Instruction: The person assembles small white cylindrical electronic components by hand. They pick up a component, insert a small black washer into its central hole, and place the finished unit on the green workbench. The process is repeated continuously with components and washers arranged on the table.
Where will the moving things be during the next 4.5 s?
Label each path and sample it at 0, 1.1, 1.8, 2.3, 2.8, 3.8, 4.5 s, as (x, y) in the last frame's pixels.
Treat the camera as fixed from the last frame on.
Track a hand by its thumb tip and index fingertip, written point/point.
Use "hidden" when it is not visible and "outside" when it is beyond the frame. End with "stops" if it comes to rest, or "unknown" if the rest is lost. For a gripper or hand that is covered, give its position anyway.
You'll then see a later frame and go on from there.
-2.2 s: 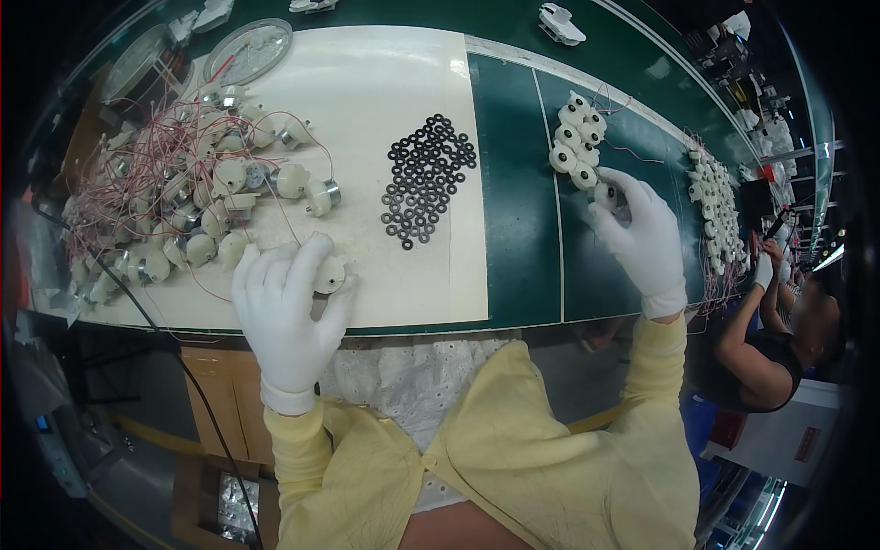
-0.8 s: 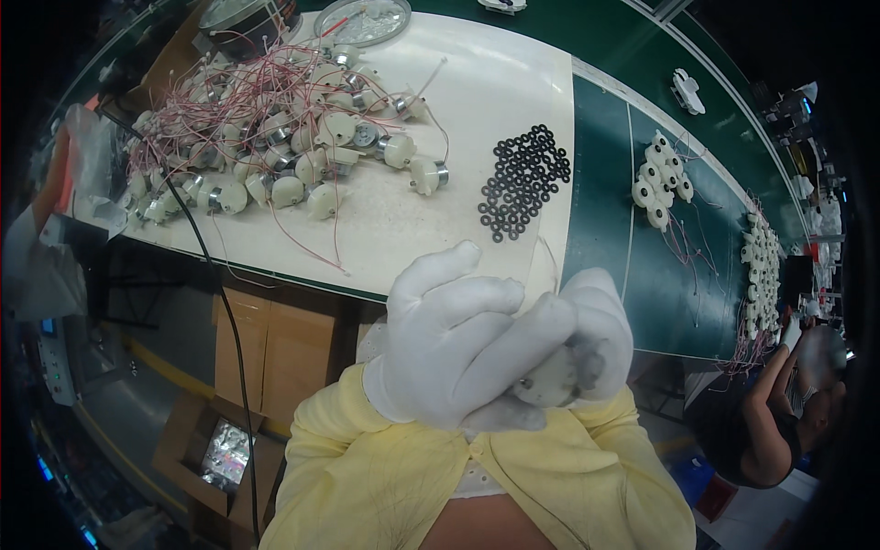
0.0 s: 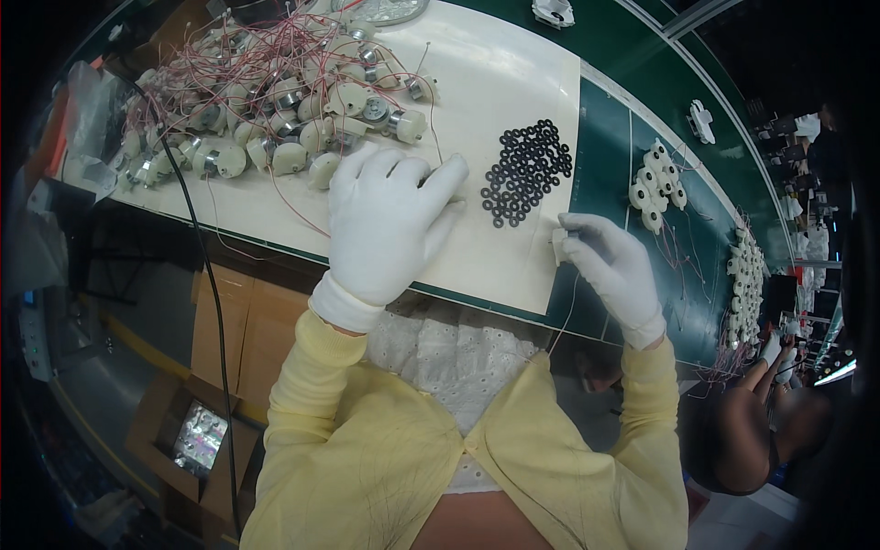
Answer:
white motor with red wires: (565, 245) (531, 224) (538, 244) (569, 227) (574, 253) (668, 212) (675, 204)
small black washer: hidden hidden hidden (564, 213) hidden hidden (666, 200)
left hand: (450, 204)/(457, 172) (454, 212)/(452, 178) (456, 212)/(445, 185) (451, 216)/(448, 179) (443, 216)/(444, 177) (434, 241)/(447, 186) (433, 228)/(438, 181)
right hand: (567, 245)/(558, 221) (537, 241)/(526, 210) (544, 253)/(537, 236) (591, 274)/(567, 245) (561, 270)/(576, 232) (675, 223)/(680, 208) (672, 219)/(669, 216)

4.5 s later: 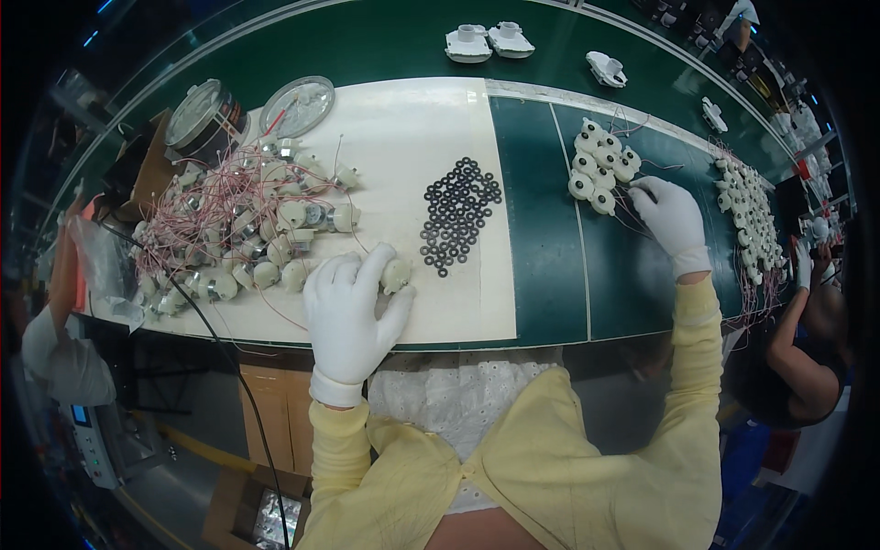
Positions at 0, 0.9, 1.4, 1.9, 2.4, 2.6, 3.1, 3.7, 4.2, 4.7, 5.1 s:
white motor with red wires: (393, 275) (450, 327) (627, 259) (579, 275) (530, 253) (524, 249) (507, 247) (485, 262) (495, 267) (496, 265) (499, 279)
white motor with red wires: (342, 217) (342, 217) (366, 251) (390, 284) (400, 292) stops
left hand: (401, 292)/(387, 252) (449, 323)/(419, 279) (441, 314)/(429, 268) (406, 288)/(385, 268) (417, 288)/(393, 268) (419, 291)/(396, 268) (423, 292)/(398, 265) (423, 291)/(397, 266) stops
right hand: (637, 188)/(636, 185) (436, 366)/(447, 258) (645, 249)/(596, 184) (582, 288)/(553, 261) (536, 264)/(524, 233) (521, 252)/(508, 232) (513, 262)/(502, 230) (491, 267)/(481, 242) (509, 267)/(495, 258) (508, 270)/(499, 258) (509, 285)/(503, 271)

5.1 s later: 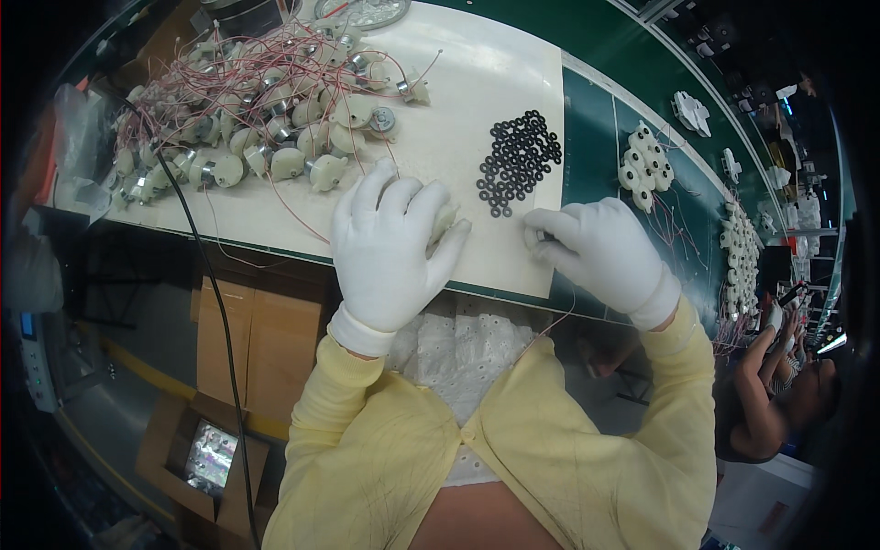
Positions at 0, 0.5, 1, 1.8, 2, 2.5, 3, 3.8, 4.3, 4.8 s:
white motor with red wires: (535, 236) (547, 219) (515, 220) (505, 232) (528, 233) (548, 233) (543, 236) (530, 232) (576, 210) (586, 236)
right hand: (544, 245)/(541, 230) (553, 218)/(538, 201) (518, 227)/(521, 202) (504, 246)/(511, 227) (534, 232)/(529, 216) (557, 241)/(549, 222) (551, 245)/(543, 222) (531, 243)/(534, 225) (573, 238)/(573, 222) (572, 264)/(581, 215)

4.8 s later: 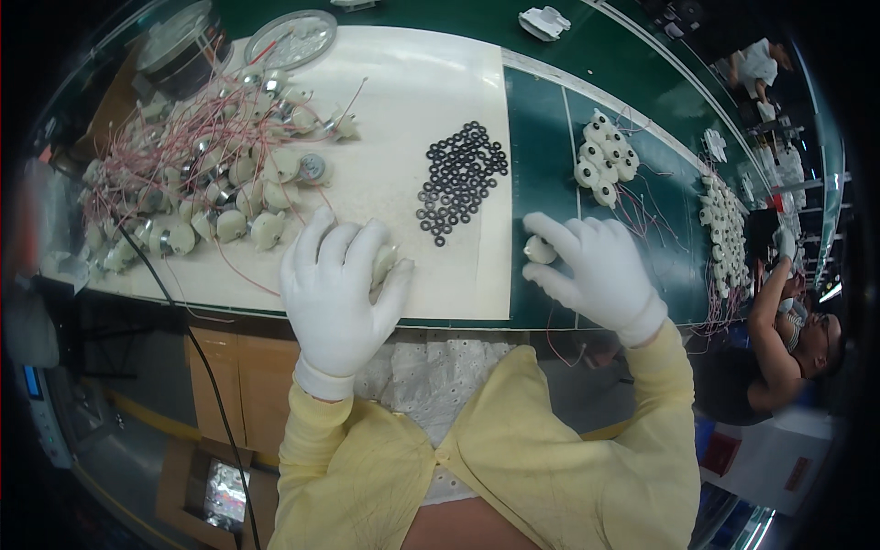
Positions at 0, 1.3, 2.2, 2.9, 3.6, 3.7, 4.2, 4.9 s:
white motor with red wires: (540, 249) (622, 187) stops
white motor with red wires: (384, 263) (420, 284) (636, 264) (553, 318) (635, 268) (623, 261) (607, 254) (576, 266)
left hand: (395, 265)/(381, 231) (420, 292)/(400, 220) (334, 218)/(321, 163) (298, 196)/(288, 154) (254, 131)/(240, 21) (225, 159)/(232, 78) (172, 104)/(163, 42) (156, 37)/outside
right hand: (534, 277)/(537, 225) (419, 322)/(435, 256) (636, 325)/(633, 181) (566, 370)/(557, 243) (662, 282)/(626, 221) (649, 269)/(610, 216) (633, 260)/(588, 214) (602, 264)/(556, 223)

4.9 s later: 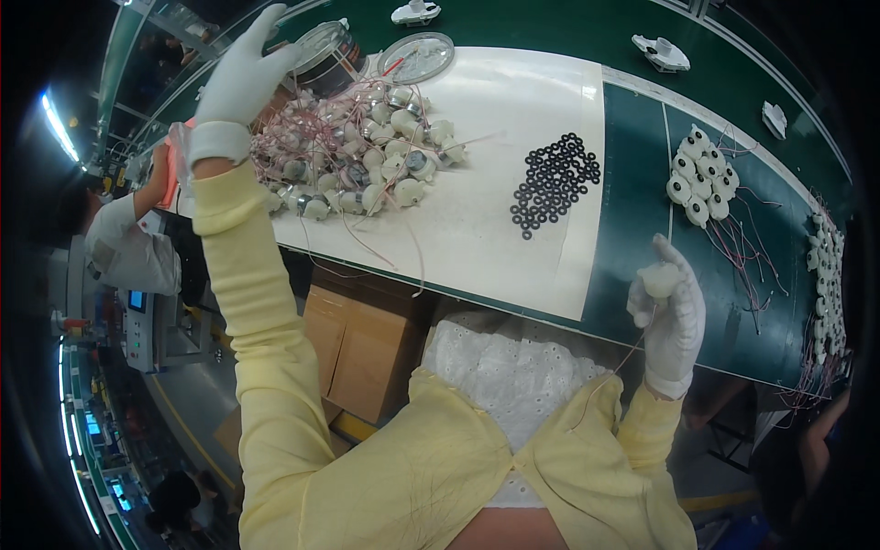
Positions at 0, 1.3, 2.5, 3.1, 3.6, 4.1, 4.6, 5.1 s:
white motor with red wires: (659, 282) (603, 263) (540, 233) (565, 250) (580, 251) (636, 277) (708, 263) (714, 231)
white motor with red wires: (408, 192) hidden hidden hidden (416, 230) (422, 231) (442, 231) (445, 236)
small black washer: hidden hidden hidden hidden (574, 250) (645, 271) hidden hidden
left hand: (294, 51)/(285, 10) (469, 253)/(467, 236) (491, 261)/(478, 233) (492, 259)/(472, 235) (485, 259)/(474, 230) (478, 257)/(466, 231) (472, 255)/(464, 229) (463, 256)/(459, 225)
right hand: (679, 279)/(648, 238) (608, 258)/(605, 247) (560, 249)/(541, 226) (584, 260)/(568, 243) (591, 255)/(582, 234) (648, 265)/(658, 234) (695, 275)/(708, 238) (714, 265)/(729, 233)

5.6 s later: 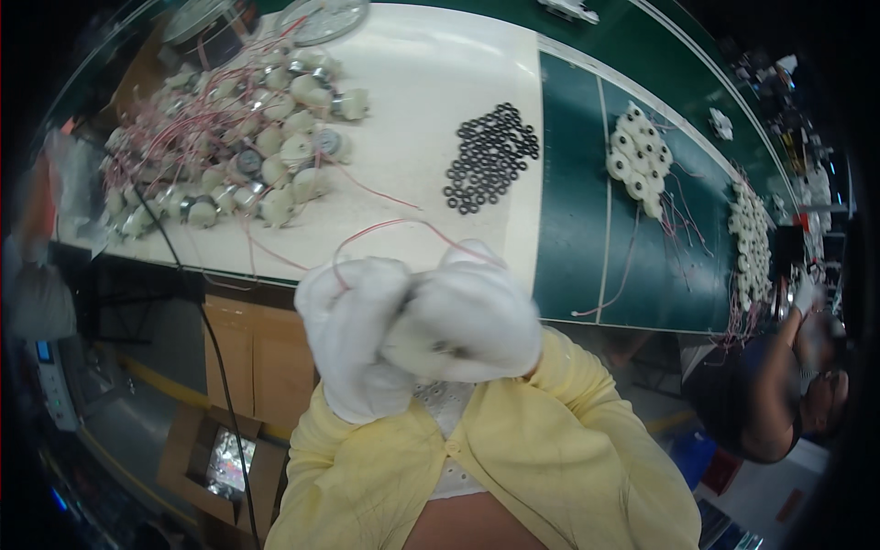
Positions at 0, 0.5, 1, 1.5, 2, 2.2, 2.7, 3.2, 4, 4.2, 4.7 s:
white motor with red wires: (433, 344) (577, 258) (552, 221) (557, 205) (541, 200) (531, 194) (525, 235) (527, 228) (528, 240) (532, 213) (561, 254)
white motor with red wires: (308, 186) hidden hidden hidden hidden hidden hidden (390, 237) stops
left hand: (414, 325)/(396, 254) (357, 141)/(358, 107) (386, 146)/(379, 128) (391, 241)/(387, 202) (407, 245)/(393, 194) (411, 245)/(398, 196) (413, 245)/(398, 198) (404, 241)/(391, 194) stops
right hand: (405, 355)/(396, 315) (585, 260)/(566, 236) (550, 231)/(547, 204) (566, 198)/(546, 183) (541, 178)/(533, 178) (526, 182)/(524, 175) (520, 236)/(526, 217) (525, 225)/(529, 214) (529, 244)/(522, 215) (544, 224)/(537, 202) (559, 286)/(569, 266)

